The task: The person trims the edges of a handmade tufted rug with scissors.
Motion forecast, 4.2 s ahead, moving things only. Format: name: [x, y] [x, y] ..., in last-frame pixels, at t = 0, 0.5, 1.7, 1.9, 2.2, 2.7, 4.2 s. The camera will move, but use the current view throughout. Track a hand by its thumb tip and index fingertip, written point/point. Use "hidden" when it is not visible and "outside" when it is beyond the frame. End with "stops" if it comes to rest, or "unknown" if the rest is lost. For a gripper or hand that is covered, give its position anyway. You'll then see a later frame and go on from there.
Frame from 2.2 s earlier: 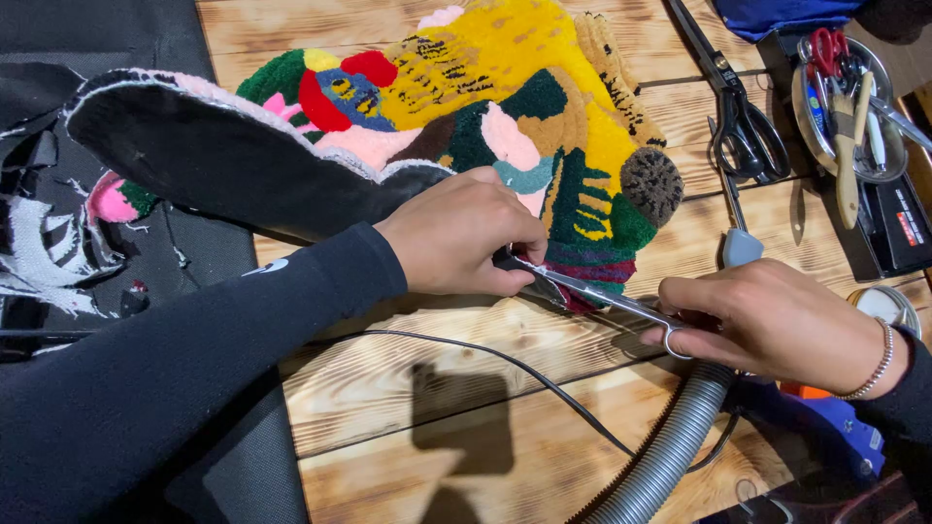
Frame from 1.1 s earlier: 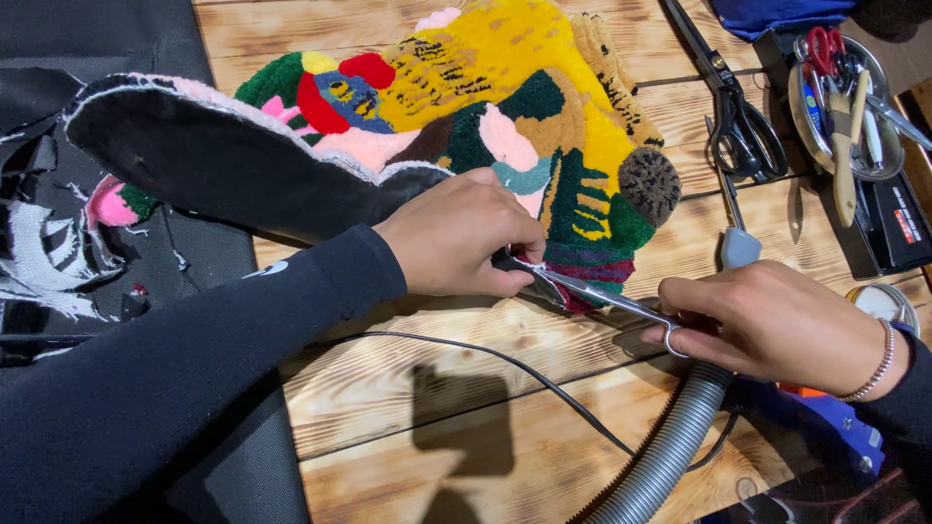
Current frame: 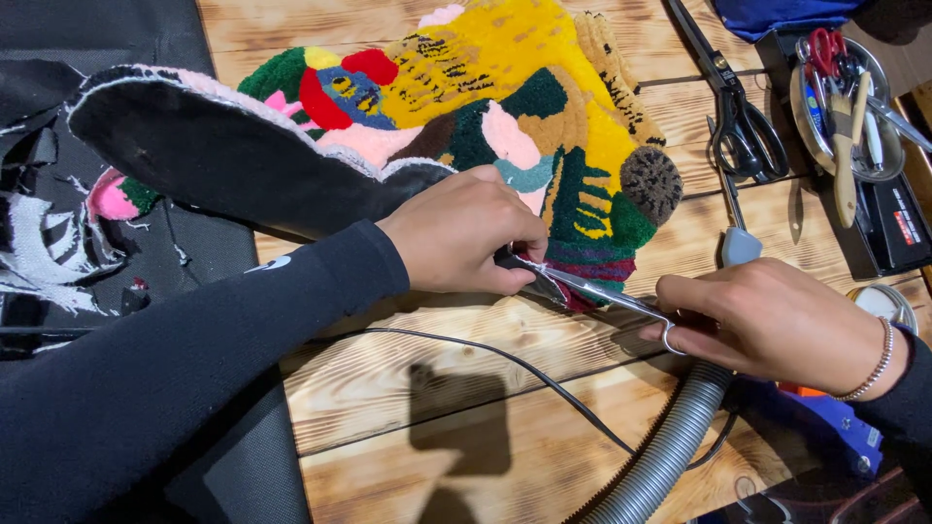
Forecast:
left hand: [525, 281]/[518, 265] [525, 280]/[521, 264] [511, 273]/[518, 244] [511, 270]/[511, 255] [503, 286]/[519, 256] stops
right hand: [658, 348]/[676, 316] [652, 350]/[674, 317] [671, 345]/[672, 312] [670, 343]/[670, 312] [678, 340]/[667, 315] [663, 356]/[667, 329] [647, 358]/[659, 311]

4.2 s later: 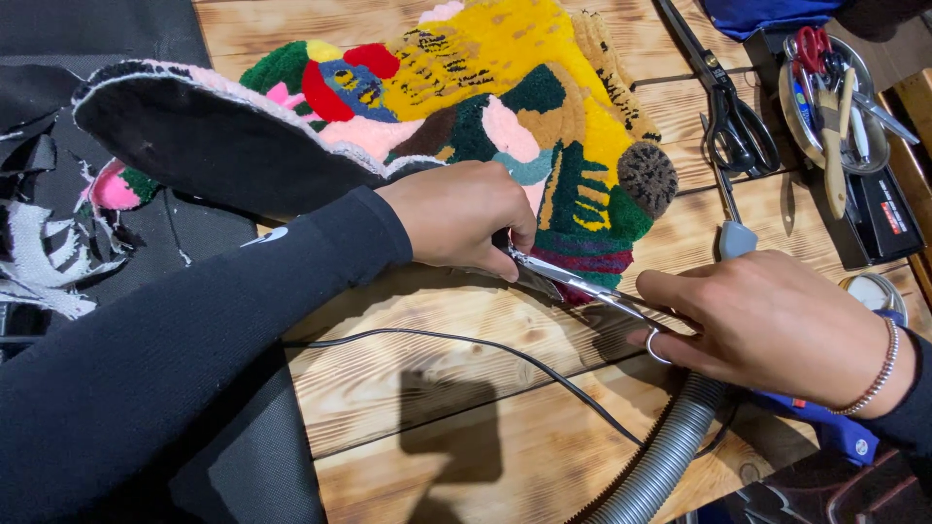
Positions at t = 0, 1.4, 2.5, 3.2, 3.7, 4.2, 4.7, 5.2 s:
left hand: [509, 282]/[517, 253] [508, 284]/[516, 257] [516, 263]/[504, 257] [523, 252]/[519, 245] stops
right hand: [646, 350]/[657, 304] [680, 330]/[651, 299] [675, 348]/[652, 318] [660, 362]/[657, 316] [687, 342]/[659, 309] [652, 364]/[656, 317] [670, 354]/[652, 317] [646, 364]/[649, 318]

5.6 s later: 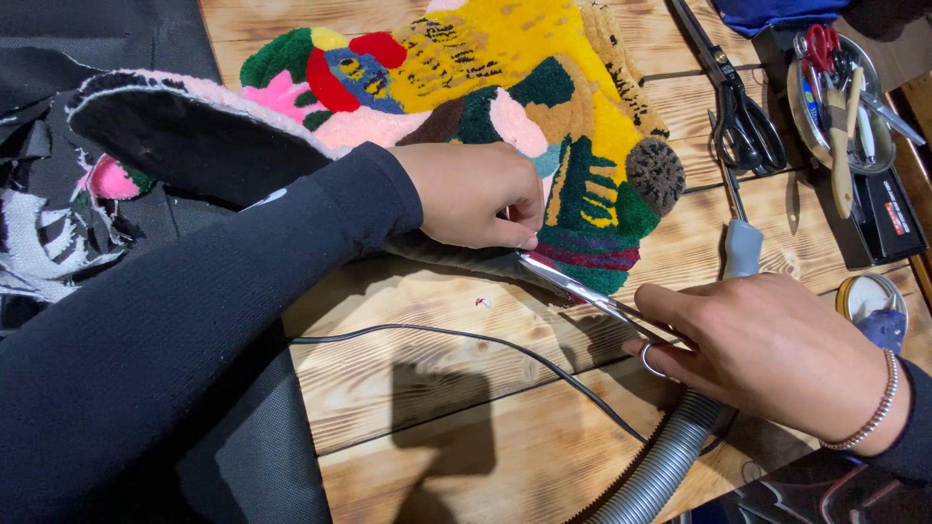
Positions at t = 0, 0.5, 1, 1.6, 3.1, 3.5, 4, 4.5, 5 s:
long silver scissors: [601, 301] [602, 296] [604, 289] [601, 298] [597, 298] [596, 297] [595, 300] [603, 296] [583, 213]
left hand: [528, 242]/[514, 238] [525, 251]/[515, 244] [521, 246]/[515, 241] [523, 247]/[519, 240] [528, 236]/[521, 235] [529, 235]/[523, 232] [533, 235]/[522, 233] [534, 224]/[528, 234] [527, 183]/[540, 183]
right hand: [643, 361]/[657, 322] [660, 353]/[658, 315] [685, 340]/[661, 308] [645, 351]/[659, 318] [634, 354]/[646, 313] [624, 346]/[650, 324] [620, 361]/[647, 320] [646, 376]/[703, 346] [525, 271]/[559, 230]

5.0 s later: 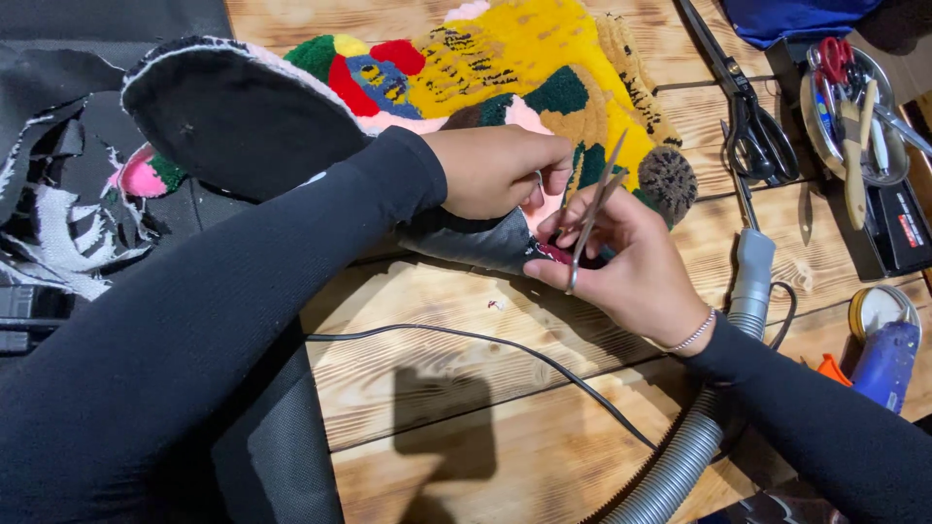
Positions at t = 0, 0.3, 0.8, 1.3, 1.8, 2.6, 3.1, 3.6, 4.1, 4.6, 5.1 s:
long silver scissors: [591, 215] [630, 185] [623, 173] [627, 170] [622, 163] [602, 169] [610, 168] [623, 192] [649, 287] [624, 299] [621, 298]
left hand: [536, 187]/[548, 187] [533, 183]/[549, 187] [537, 187]/[548, 189] [537, 187]/[546, 185] [540, 188]/[549, 190] [538, 189]/[546, 186] [537, 188]/[545, 187] [514, 286]/[527, 235] [524, 277]/[530, 241] [528, 265]/[523, 250] [523, 266]/[520, 255]
right hand: [534, 271]/[568, 232] [557, 227]/[589, 218] [560, 238]/[577, 225] [562, 229]/[570, 220] [563, 222]/[566, 212] [544, 244]/[550, 228] [551, 235]/[554, 220] [611, 259]/[626, 257] [715, 350]/[714, 323] [669, 368]/[708, 337] [665, 361]/[699, 334]

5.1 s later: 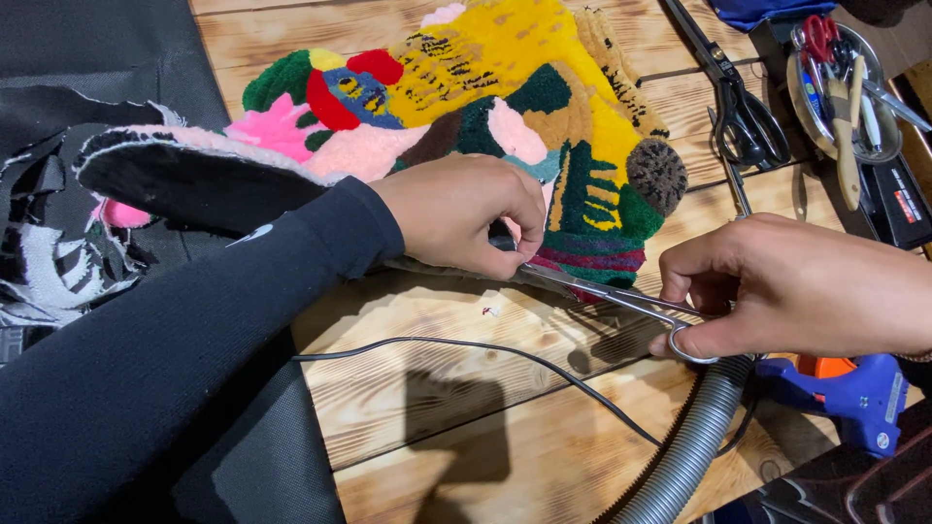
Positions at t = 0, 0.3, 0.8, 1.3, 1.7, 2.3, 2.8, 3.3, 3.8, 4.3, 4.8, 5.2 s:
long silver scissors: [615, 295] [619, 297] [622, 295] [623, 290] [624, 286] [616, 288] [612, 294] [613, 291] [613, 294] [608, 296] [607, 301] [606, 315]
left hand: [512, 267]/[509, 256] [516, 265]/[513, 254] [517, 264]/[514, 253] [518, 262]/[515, 251] [518, 260]/[515, 252] [523, 245]/[519, 238] [494, 272]/[512, 241] [503, 270]/[519, 241] [502, 271]/[520, 236] [500, 265]/[513, 241] [506, 267]/[510, 245] [527, 243]/[520, 235]
right hand: [661, 359]/[696, 330] [674, 357]/[708, 334] [671, 360]/[714, 334] [676, 344]/[702, 332] [678, 335]/[699, 321] [663, 349]/[698, 317] [669, 347]/[703, 320] [673, 346]/[701, 326] [650, 356]/[704, 326] [655, 348]/[703, 327] [664, 361]/[709, 336] [650, 382]/[698, 361]

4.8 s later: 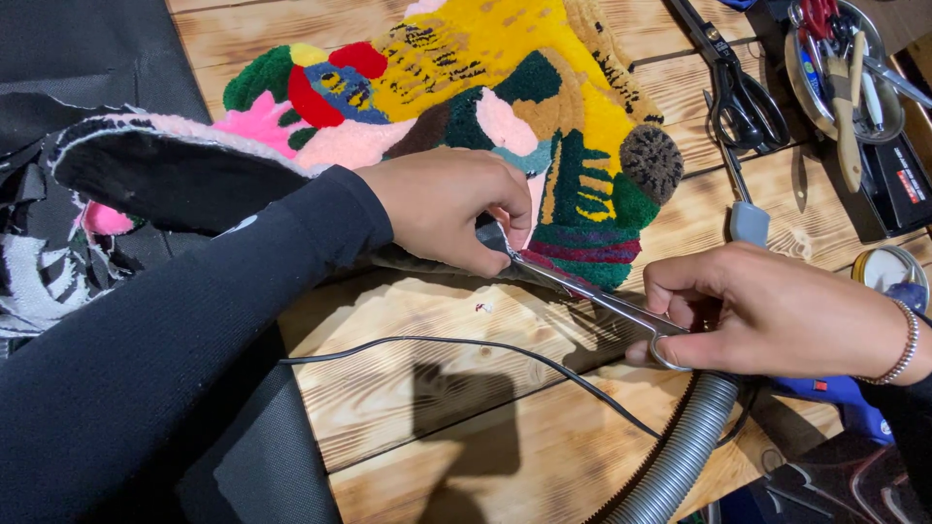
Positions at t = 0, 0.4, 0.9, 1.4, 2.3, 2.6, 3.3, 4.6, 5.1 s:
long silver scissors: [600, 297] [599, 311] [588, 309] [588, 307] [587, 309] [584, 309] [575, 319] [553, 321] [544, 318]
left hand: [496, 266]/[501, 244] [516, 241]/[511, 233] [512, 233]/[512, 236] [511, 231]/[518, 231] [510, 228]/[518, 223] [512, 229]/[517, 225] [512, 228]/[517, 227] [512, 228]/[520, 224] [513, 214]/[521, 224]
right hand: [658, 355]/[703, 330] [645, 377]/[692, 355] [635, 369]/[664, 357] [633, 358]/[653, 348] [638, 373]/[675, 352] [627, 370]/[669, 361] [595, 389]/[655, 377] [586, 387]/[611, 382] [569, 389]/[600, 393]

